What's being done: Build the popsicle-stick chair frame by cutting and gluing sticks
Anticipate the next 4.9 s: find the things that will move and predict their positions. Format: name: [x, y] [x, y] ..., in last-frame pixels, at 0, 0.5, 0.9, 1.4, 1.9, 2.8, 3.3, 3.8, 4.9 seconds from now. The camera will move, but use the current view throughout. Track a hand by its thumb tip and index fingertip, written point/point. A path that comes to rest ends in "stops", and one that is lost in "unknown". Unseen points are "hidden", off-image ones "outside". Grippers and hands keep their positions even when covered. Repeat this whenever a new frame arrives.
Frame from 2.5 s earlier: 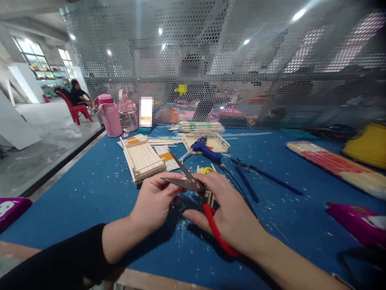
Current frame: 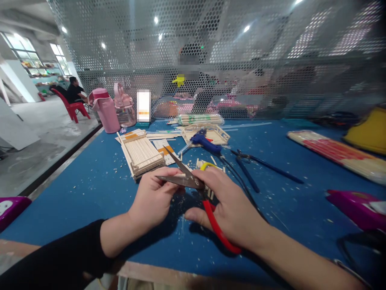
scissors with red and yellow handles: [201, 188] [204, 192] [209, 184] [202, 187] [217, 176] [223, 170] [203, 184] stops
short wooden stick: [183, 176] [181, 180] [182, 169] [182, 177] [195, 184] [199, 189] [180, 170] [180, 174] [180, 175]
left hand: [189, 176]/[189, 184] [187, 176]/[190, 187] [188, 171]/[184, 177] [186, 174]/[185, 179] [193, 184]/[196, 187] [198, 187]/[203, 191] [189, 168]/[186, 174] [188, 180]/[188, 182] [192, 176]/[188, 179]
right hand: [183, 212]/[187, 175] [185, 207]/[188, 181] [189, 201]/[192, 173] [183, 206]/[189, 175] [195, 180]/[198, 168] [200, 184]/[204, 168] [184, 204]/[188, 174] [184, 204]/[188, 174] [184, 207]/[190, 176]

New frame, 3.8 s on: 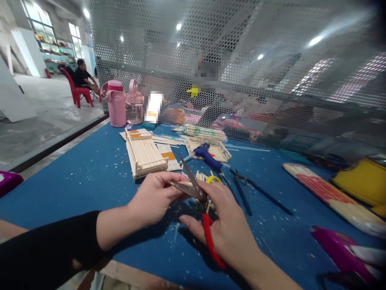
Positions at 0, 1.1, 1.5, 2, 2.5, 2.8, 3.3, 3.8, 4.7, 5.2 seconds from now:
left hand: [193, 191]/[195, 194] [198, 188]/[193, 190] [195, 183]/[190, 188] [195, 187]/[195, 193] [196, 188]/[194, 197] [197, 189]/[197, 197] [199, 189]/[197, 197] [196, 188]/[193, 194] [192, 186]/[191, 182] [194, 187]/[193, 186]
right hand: [182, 213]/[191, 184] [183, 216]/[193, 187] [181, 222]/[192, 186] [179, 225]/[191, 185] [180, 229]/[192, 185] [181, 228]/[192, 186] [184, 232]/[192, 188] [183, 222]/[189, 189] [181, 217]/[190, 185] [184, 225]/[187, 187]

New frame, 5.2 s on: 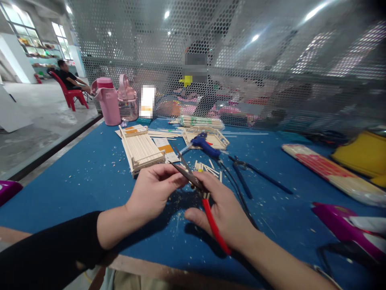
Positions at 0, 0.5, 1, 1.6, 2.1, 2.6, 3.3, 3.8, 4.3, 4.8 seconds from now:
scissors with red and yellow handles: [202, 191] [202, 187] [202, 190] [221, 176] [225, 173] [224, 180] [204, 183] [199, 186] [201, 189] [202, 190]
short wooden stick: [185, 176] [185, 174] [184, 176] [193, 183] [194, 186] [196, 191] [178, 165] [181, 172] [182, 176] [183, 178]
left hand: [191, 176]/[190, 175] [196, 178]/[189, 175] [190, 179]/[192, 184] [203, 179]/[193, 192] [196, 176]/[194, 191] [206, 190]/[197, 197] [190, 165]/[183, 172] [191, 173]/[188, 178] [191, 177]/[190, 185] [188, 177]/[188, 185]
right hand: [183, 214]/[184, 177] [181, 209]/[188, 175] [181, 213]/[188, 179] [194, 183]/[202, 168] [198, 182]/[204, 167] [197, 187]/[204, 172] [187, 193]/[191, 169] [180, 204]/[187, 175] [182, 210]/[186, 179] [183, 206]/[188, 179]

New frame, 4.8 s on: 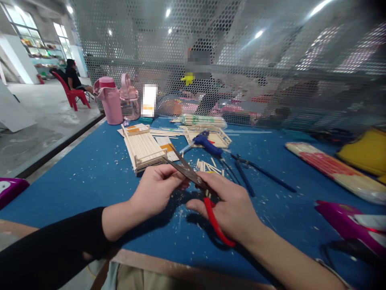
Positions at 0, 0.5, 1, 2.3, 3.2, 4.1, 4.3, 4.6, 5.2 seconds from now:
scissors with red and yellow handles: [204, 188] [203, 186] [204, 189] [217, 171] [203, 181] [220, 171] [206, 186] stops
short wooden stick: [185, 176] [184, 171] [185, 174] [196, 179] [190, 176] [195, 175] [189, 165] [187, 169] [185, 171]
left hand: [190, 174]/[190, 183] [190, 173]/[192, 179] [191, 174]/[192, 182] [195, 178]/[198, 182] [199, 173]/[195, 174] [195, 176]/[197, 176] [194, 167]/[189, 166] [195, 170]/[189, 167] [188, 172]/[191, 177]
right hand: [186, 203]/[190, 176] [182, 208]/[189, 173] [185, 204]/[189, 178] [196, 178]/[196, 165] [184, 192]/[191, 169] [199, 178]/[201, 166] [186, 194]/[189, 171] [181, 198]/[189, 172] [184, 195]/[191, 171]

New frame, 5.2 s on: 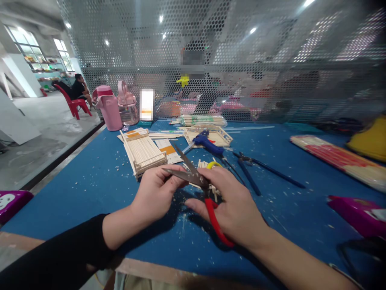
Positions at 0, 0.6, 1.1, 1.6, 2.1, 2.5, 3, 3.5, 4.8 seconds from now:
scissors with red and yellow handles: [205, 186] [212, 179] [207, 184] [203, 185] [217, 177] [216, 174] [217, 173] [217, 173] [205, 184]
short wooden stick: [185, 174] [197, 184] [189, 174] [183, 173] [194, 183] [195, 184] [197, 183] [197, 182] [183, 174]
left hand: [187, 175]/[191, 179] [199, 187]/[202, 193] [196, 170]/[189, 182] [185, 174]/[188, 173] [190, 184]/[197, 187] [192, 185]/[198, 187] [195, 188]/[202, 189] [194, 187]/[202, 189] [195, 169]/[191, 173]
right hand: [185, 199]/[191, 173] [193, 182]/[195, 174] [190, 195]/[191, 176] [188, 197]/[191, 174] [192, 180]/[200, 168] [192, 183]/[203, 164] [195, 180]/[200, 165] [197, 180]/[201, 168] [185, 199]/[188, 173]

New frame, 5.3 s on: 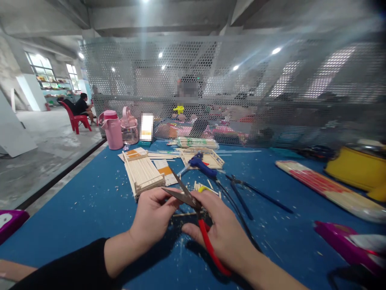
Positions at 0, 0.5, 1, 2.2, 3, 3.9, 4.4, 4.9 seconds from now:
scissors with red and yellow handles: [198, 207] [198, 210] [199, 213] [200, 212] [200, 213] [219, 196] [226, 221] hidden
short wooden stick: [180, 198] [180, 199] [181, 200] [182, 201] [181, 203] [173, 185] [176, 186] [178, 189]
left hand: [183, 197]/[188, 197] [177, 197]/[188, 199] [177, 197]/[186, 202] [181, 201]/[187, 201] [179, 203]/[188, 205] [174, 185]/[175, 188] [175, 188]/[177, 190] [178, 192]/[178, 192]
right hand: [180, 224]/[184, 196] [180, 232]/[183, 200] [183, 238]/[184, 199] [186, 243]/[184, 199] [184, 246]/[184, 203] [211, 202]/[208, 187] [226, 232]/[215, 214] unknown

